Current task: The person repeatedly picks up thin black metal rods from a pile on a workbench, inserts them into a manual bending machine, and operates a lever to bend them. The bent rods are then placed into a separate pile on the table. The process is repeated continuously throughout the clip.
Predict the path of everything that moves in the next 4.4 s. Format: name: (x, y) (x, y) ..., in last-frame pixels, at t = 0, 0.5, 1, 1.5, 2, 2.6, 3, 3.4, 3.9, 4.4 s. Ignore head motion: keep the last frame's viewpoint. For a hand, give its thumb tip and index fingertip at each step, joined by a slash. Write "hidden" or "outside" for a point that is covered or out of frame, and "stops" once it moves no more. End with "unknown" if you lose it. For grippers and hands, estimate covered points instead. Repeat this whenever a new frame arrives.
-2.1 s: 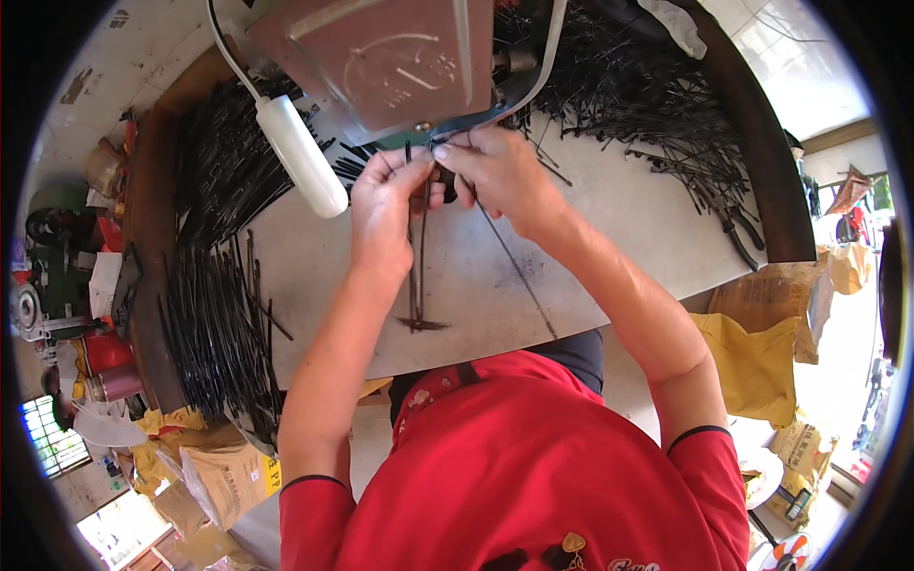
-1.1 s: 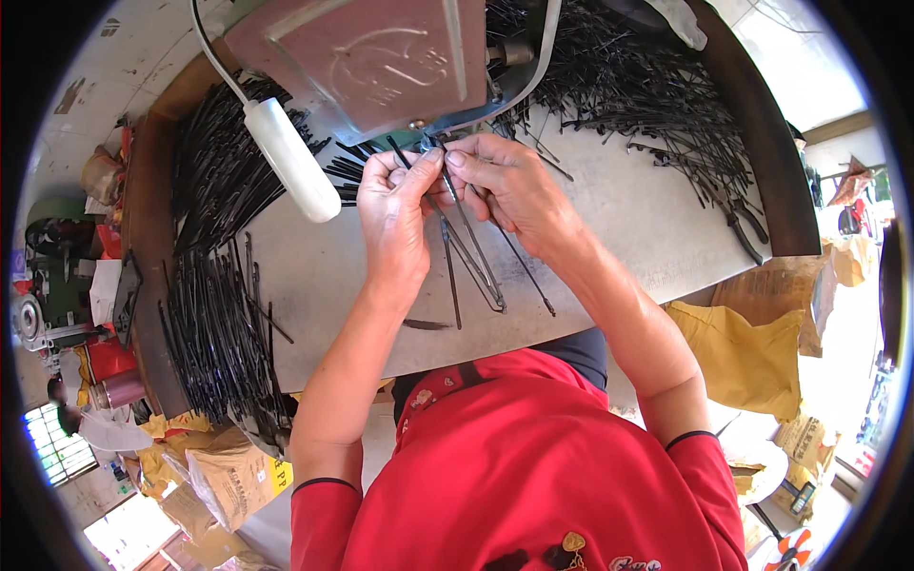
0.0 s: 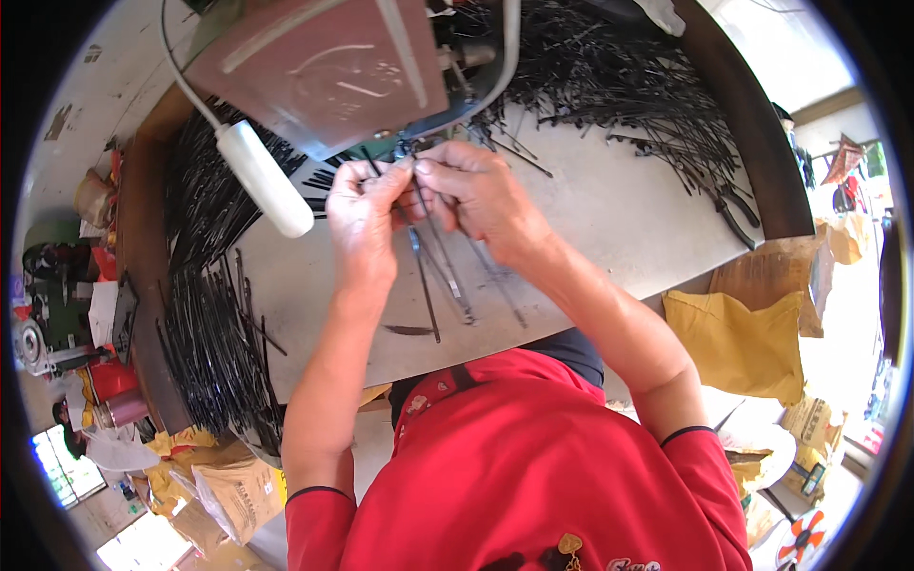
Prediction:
short black metal rod: hidden (349, 212) (367, 235) (406, 240) (373, 215) (430, 202) (442, 206) (456, 208) (448, 221) (380, 174)
thin hooked black wire: hidden (530, 151) (517, 219) (505, 208) (501, 196) (480, 219) (497, 241) (502, 246) (534, 198) (442, 185)
second thin hooked black wire: hidden hidden hidden hidden hidden hidden hidden (513, 264) (492, 251) (492, 251)
left hand: (405, 160)/(380, 177) (261, 278)/(245, 253) (358, 242)/(357, 225) (385, 244)/(386, 235) (370, 230)/(373, 218) (452, 204)/(448, 210) (463, 206)/(456, 223) (473, 214)/(460, 227) (463, 228)/(450, 235) (380, 182)/(376, 163)
right hand: (428, 165)/(416, 179) (549, 174)/(562, 170) (549, 223)/(540, 220) (526, 209)/(526, 203) (522, 205)/(518, 200) (493, 223)/(499, 219) (494, 222)/(490, 229) (498, 228)/(500, 236) (529, 168)/(528, 173) (446, 189)/(445, 193)

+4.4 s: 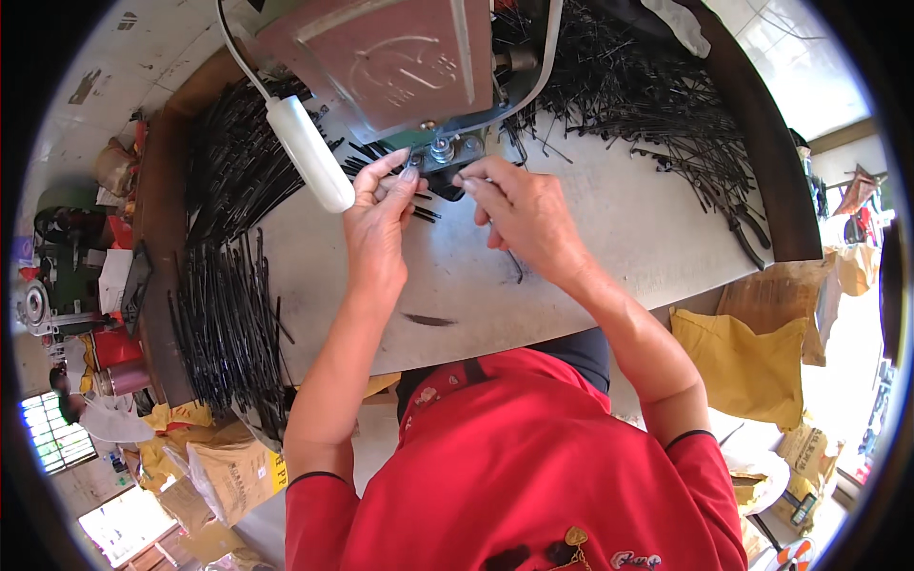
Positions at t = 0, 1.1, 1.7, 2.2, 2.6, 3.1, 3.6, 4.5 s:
short black metal rod: (410, 167) (431, 159) (434, 159) (432, 158) (436, 158) (445, 152) (494, 212) (507, 254)
thin hooked black wire: (471, 183) (457, 167) (456, 169) (454, 168) (456, 168) (464, 162) (517, 198) (488, 237)
left hand: (411, 175)/(408, 156) (430, 161)/(430, 144) (431, 164)/(432, 145) (428, 165)/(430, 146) (432, 168)/(435, 150) (435, 164)/(437, 154) (389, 205)/(392, 198) (298, 164)/(294, 154)
right hand: (476, 187)/(473, 191) (469, 180)/(470, 166) (467, 180)/(466, 164) (466, 180)/(466, 164) (466, 179)/(466, 169) (471, 174)/(468, 169) (505, 206)/(498, 201) (489, 236)/(480, 230)

